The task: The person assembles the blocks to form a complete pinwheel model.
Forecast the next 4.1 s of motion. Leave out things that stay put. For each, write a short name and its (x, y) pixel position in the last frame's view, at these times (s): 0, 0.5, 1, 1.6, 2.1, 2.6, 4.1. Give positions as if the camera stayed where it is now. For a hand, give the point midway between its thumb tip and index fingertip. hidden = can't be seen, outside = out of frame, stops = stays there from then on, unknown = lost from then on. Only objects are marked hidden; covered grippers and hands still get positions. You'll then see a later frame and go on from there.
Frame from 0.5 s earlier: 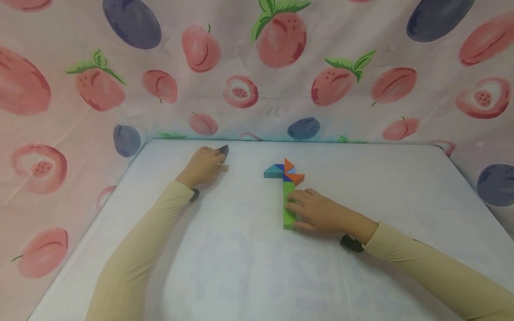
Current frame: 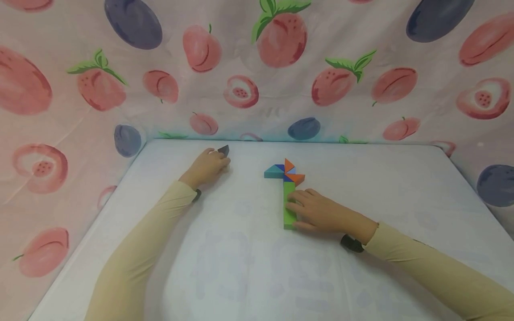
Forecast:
left hand: (227, 168) (227, 171) (225, 167) (228, 171) (230, 171) (234, 170) (271, 180)

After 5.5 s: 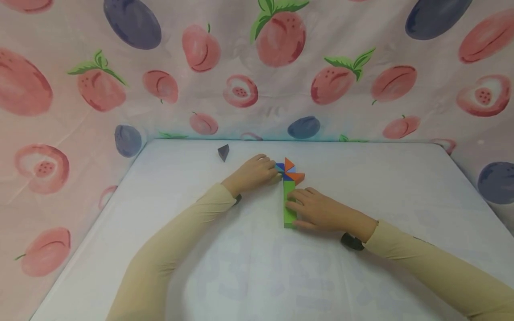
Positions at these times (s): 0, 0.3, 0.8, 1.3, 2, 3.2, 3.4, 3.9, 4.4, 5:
dark brown triangular block: (224, 152) (224, 152) (224, 152) (226, 152) (226, 154) (255, 189) (259, 191) (269, 191) (269, 194) (267, 195)
left hand: (277, 176) (279, 176) (253, 162) (230, 150) (228, 156) (257, 189) (261, 192) (270, 194) (272, 196) (269, 192)

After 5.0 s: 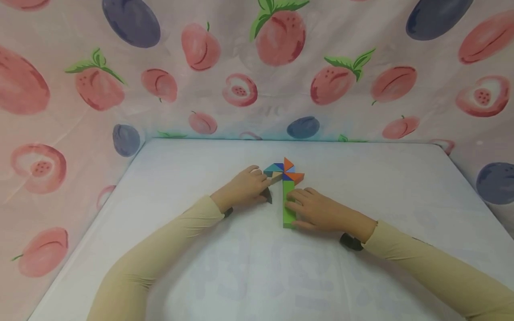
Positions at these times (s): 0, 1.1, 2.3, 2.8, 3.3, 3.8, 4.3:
dark brown triangular block: (267, 195) (273, 191) (275, 192) (266, 198) (274, 190) (278, 188) (278, 183)
left hand: (268, 192) (270, 188) (273, 191) (269, 192) (277, 184) (277, 180) (272, 177)

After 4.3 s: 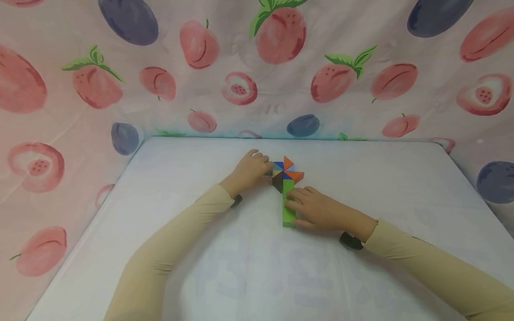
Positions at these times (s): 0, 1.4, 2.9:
left hand: (272, 176) (272, 177) (261, 172)

